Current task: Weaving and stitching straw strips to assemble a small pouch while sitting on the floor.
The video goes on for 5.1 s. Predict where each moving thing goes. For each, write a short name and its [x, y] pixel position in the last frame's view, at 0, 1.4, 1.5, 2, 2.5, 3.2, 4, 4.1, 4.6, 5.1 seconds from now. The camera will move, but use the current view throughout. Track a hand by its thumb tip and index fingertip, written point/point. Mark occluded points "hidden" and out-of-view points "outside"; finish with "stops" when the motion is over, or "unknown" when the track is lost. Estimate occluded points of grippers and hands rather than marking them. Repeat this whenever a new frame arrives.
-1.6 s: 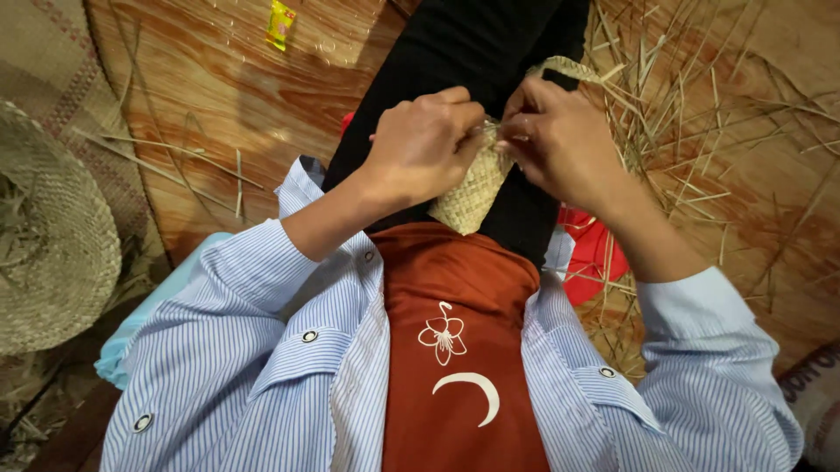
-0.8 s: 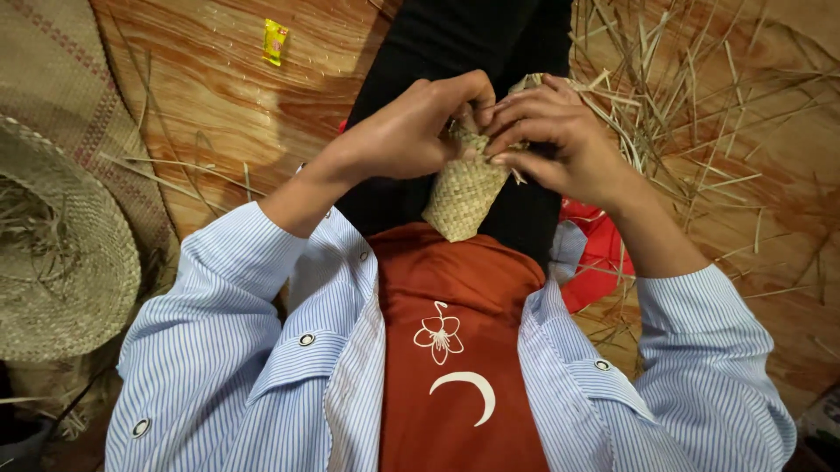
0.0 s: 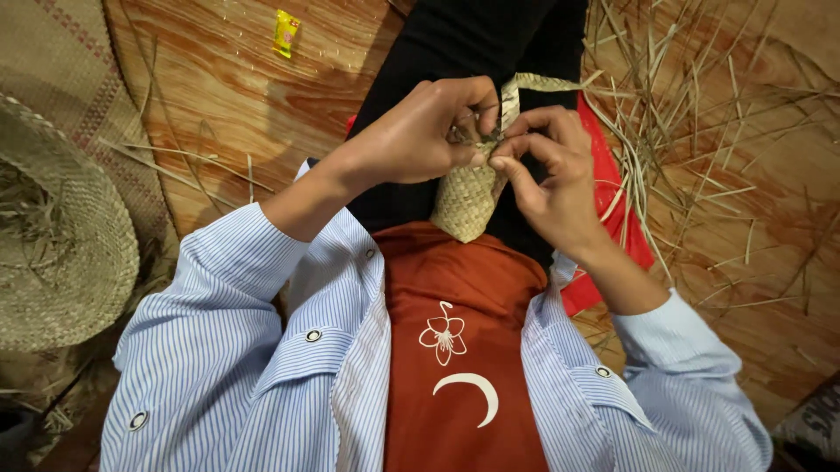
left hand: [482, 160]/[485, 133] [471, 153]/[491, 143] [476, 154]/[491, 141] [477, 158]/[493, 141] [496, 164]/[507, 139] [488, 170]/[509, 146] stops
right hand: [489, 155]/[500, 159] [491, 171]/[504, 167] [498, 171]/[511, 148] [506, 178]/[520, 166] [510, 173]/[514, 179] [506, 176]/[522, 172] [507, 179]/[519, 171] [507, 177]/[521, 172] stops

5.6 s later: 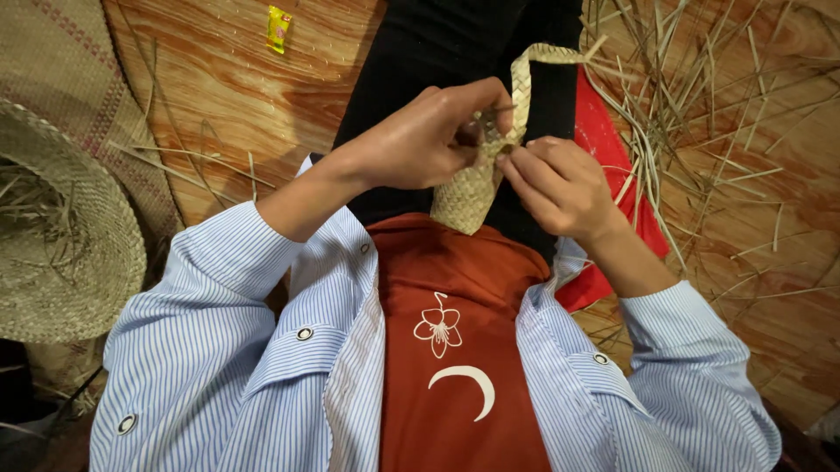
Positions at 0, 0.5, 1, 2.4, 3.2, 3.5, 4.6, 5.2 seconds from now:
small woven straw pouch with braided strap: [469, 182] [468, 178] [489, 165] [486, 153] [479, 161] [477, 162] [488, 163] [485, 164]
thin metal needle tool with pink handle: [491, 111] [505, 117] [521, 123] [528, 109] hidden hidden [527, 84] [528, 91]
left hand: [476, 154]/[502, 132] [470, 143]/[485, 118] [491, 151]/[516, 123] [503, 140]/[526, 108] [494, 135]/[505, 106] [493, 125]/[505, 94] [502, 127]/[519, 93] [499, 133]/[522, 95]
right hand: [503, 161]/[505, 160] [486, 170]/[503, 142] [505, 164]/[511, 155] [510, 156]/[514, 165] [524, 143]/[522, 142] [509, 170]/[502, 157] [519, 144]/[522, 142] [525, 140]/[522, 142]

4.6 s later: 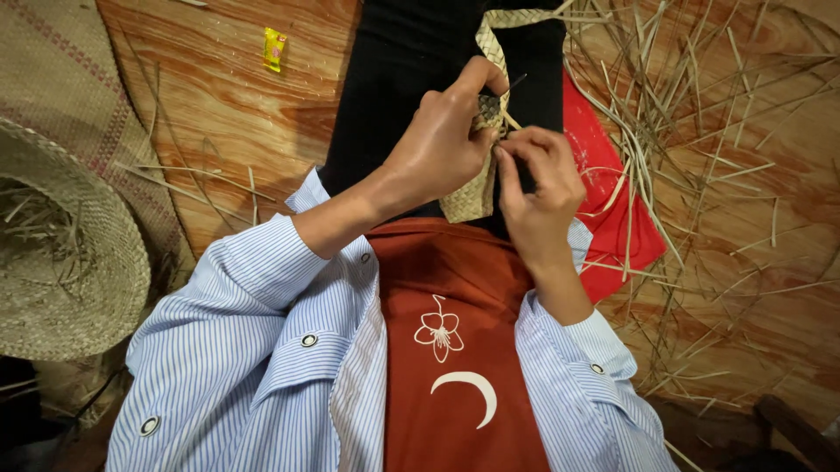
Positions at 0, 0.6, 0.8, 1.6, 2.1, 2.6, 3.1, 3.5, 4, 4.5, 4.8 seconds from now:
small woven straw pouch with braided strap: [474, 165] [472, 166] [473, 164] [474, 159] [477, 160] [480, 161] [483, 162] [487, 184] [470, 178] [463, 174] [460, 173]
thin metal needle tool with pink handle: [507, 88] [508, 95] [509, 83] hidden hidden hidden hidden hidden hidden [468, 81] hidden
left hand: [486, 130]/[499, 97] [484, 136]/[503, 99] [481, 129]/[499, 94] [484, 137]/[500, 104] [486, 137]/[499, 101] [494, 140]/[512, 104] [489, 139]/[509, 109] [490, 149]/[508, 115] [493, 151]/[498, 111] [466, 121]/[462, 76] [456, 157]/[452, 160]
right hand: [503, 146]/[506, 144] [509, 142]/[506, 144] [509, 138]/[506, 137] [497, 155]/[503, 154] [501, 156]/[504, 151] [502, 165]/[502, 159] [502, 174]/[499, 165] [541, 157]/[567, 110] [500, 151]/[513, 122] [491, 143]/[490, 131] [471, 160]/[485, 131]

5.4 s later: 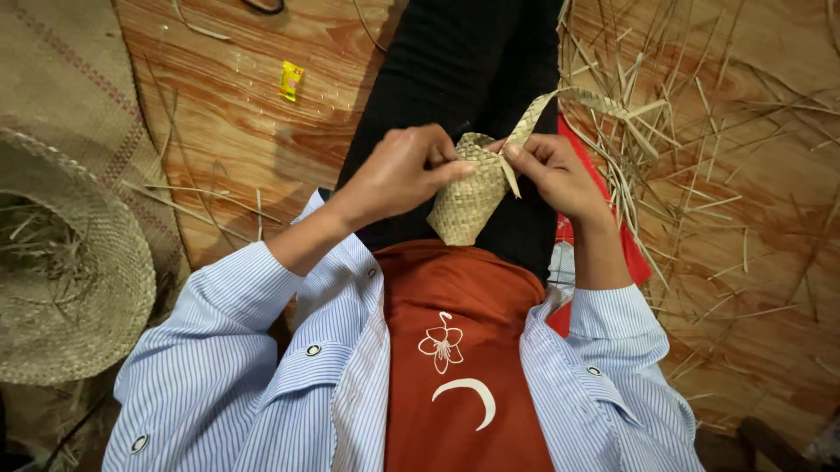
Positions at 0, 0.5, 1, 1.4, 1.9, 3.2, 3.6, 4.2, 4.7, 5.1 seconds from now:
thin metal needle tool with pink handle: hidden hidden hidden hidden hidden hidden hidden hidden [436, 140] [438, 174]
left hand: [468, 173]/[453, 162] [466, 166]/[460, 169] [452, 174]/[460, 171] [446, 184]/[456, 176] [446, 187]/[452, 180] [466, 167]/[467, 165] [451, 166]/[445, 164] [460, 181]/[447, 169] [465, 176]/[467, 182] [457, 171]/[456, 168]
right hand: [499, 138]/[504, 165] [482, 175]/[492, 172] [502, 162]/[506, 185] [503, 167]/[510, 163] [499, 159]/[500, 154] [476, 165]/[489, 168] [471, 156]/[489, 159] [498, 157]/[504, 180] [512, 155]/[516, 179] [492, 171]/[508, 186]

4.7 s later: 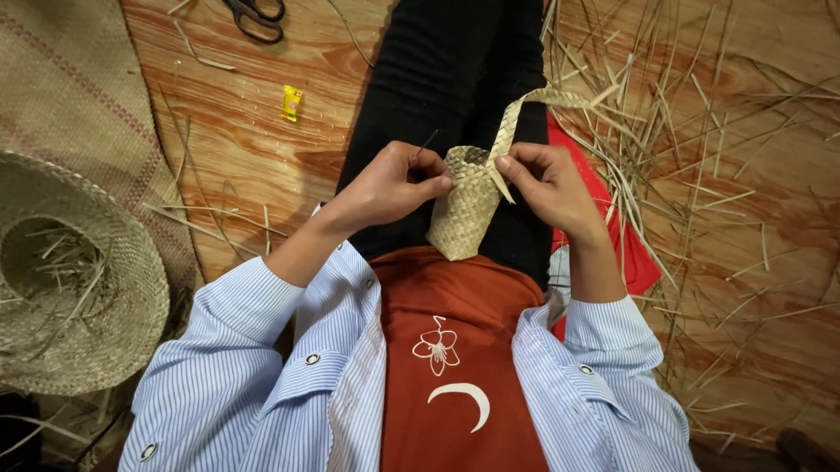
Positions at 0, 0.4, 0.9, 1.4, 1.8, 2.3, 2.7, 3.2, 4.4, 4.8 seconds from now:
thin metal needle tool with pink handle: [421, 148] [425, 180] [429, 219] [424, 191] [420, 169] [416, 142] hidden hidden hidden hidden
left hand: [451, 181]/[453, 187] [442, 177]/[442, 174] [451, 196]/[456, 199] [457, 188]/[452, 187] [448, 186]/[455, 182] [446, 181]/[441, 192] [444, 173]/[451, 175] [449, 170]/[443, 174] [450, 178]/[445, 175] [442, 176]/[437, 174]
right hand: [496, 159]/[502, 182] [476, 175]/[492, 189] [473, 174]/[485, 190] [462, 171]/[475, 179] [459, 180]/[473, 192] [458, 193]/[466, 188] [458, 191]/[468, 188] [460, 188]/[464, 182] stops

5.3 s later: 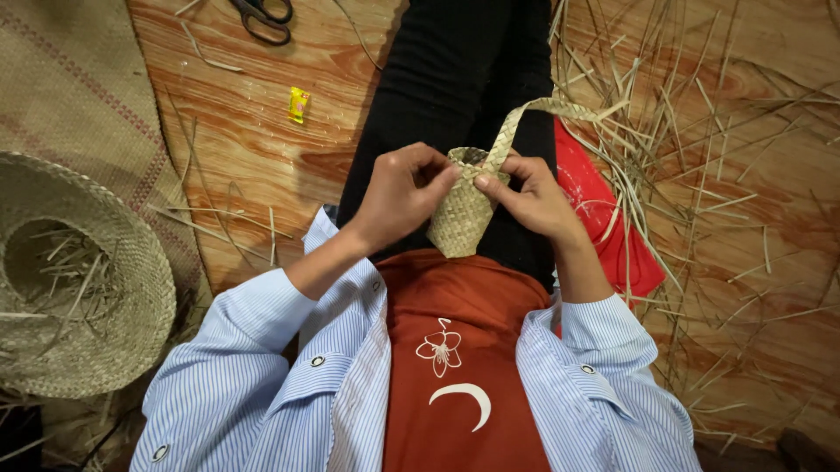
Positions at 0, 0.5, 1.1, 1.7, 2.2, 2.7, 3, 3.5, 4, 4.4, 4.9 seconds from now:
thin metal needle tool with pink handle: hidden hidden hidden [451, 140] [442, 147] [443, 146] [442, 142] [451, 143] [452, 158] [452, 171] [432, 153]
left hand: [455, 173]/[454, 170] [465, 188]/[477, 183] [461, 181]/[463, 172] [469, 174]/[468, 183] [469, 184]/[471, 184] [470, 182]/[468, 184] [461, 178]/[460, 176] [472, 177]/[475, 181] [471, 164]/[471, 155] [486, 178]/[481, 177] [465, 174]/[459, 165]
right hand: [470, 185]/[479, 190] [475, 184]/[482, 192] [495, 164]/[506, 158] [490, 182]/[489, 180] [478, 186]/[481, 196] [470, 190]/[469, 206] [472, 200]/[472, 203] [484, 198]/[492, 190] [539, 142]/[550, 133] [498, 165]/[523, 138] [477, 171]/[482, 150]

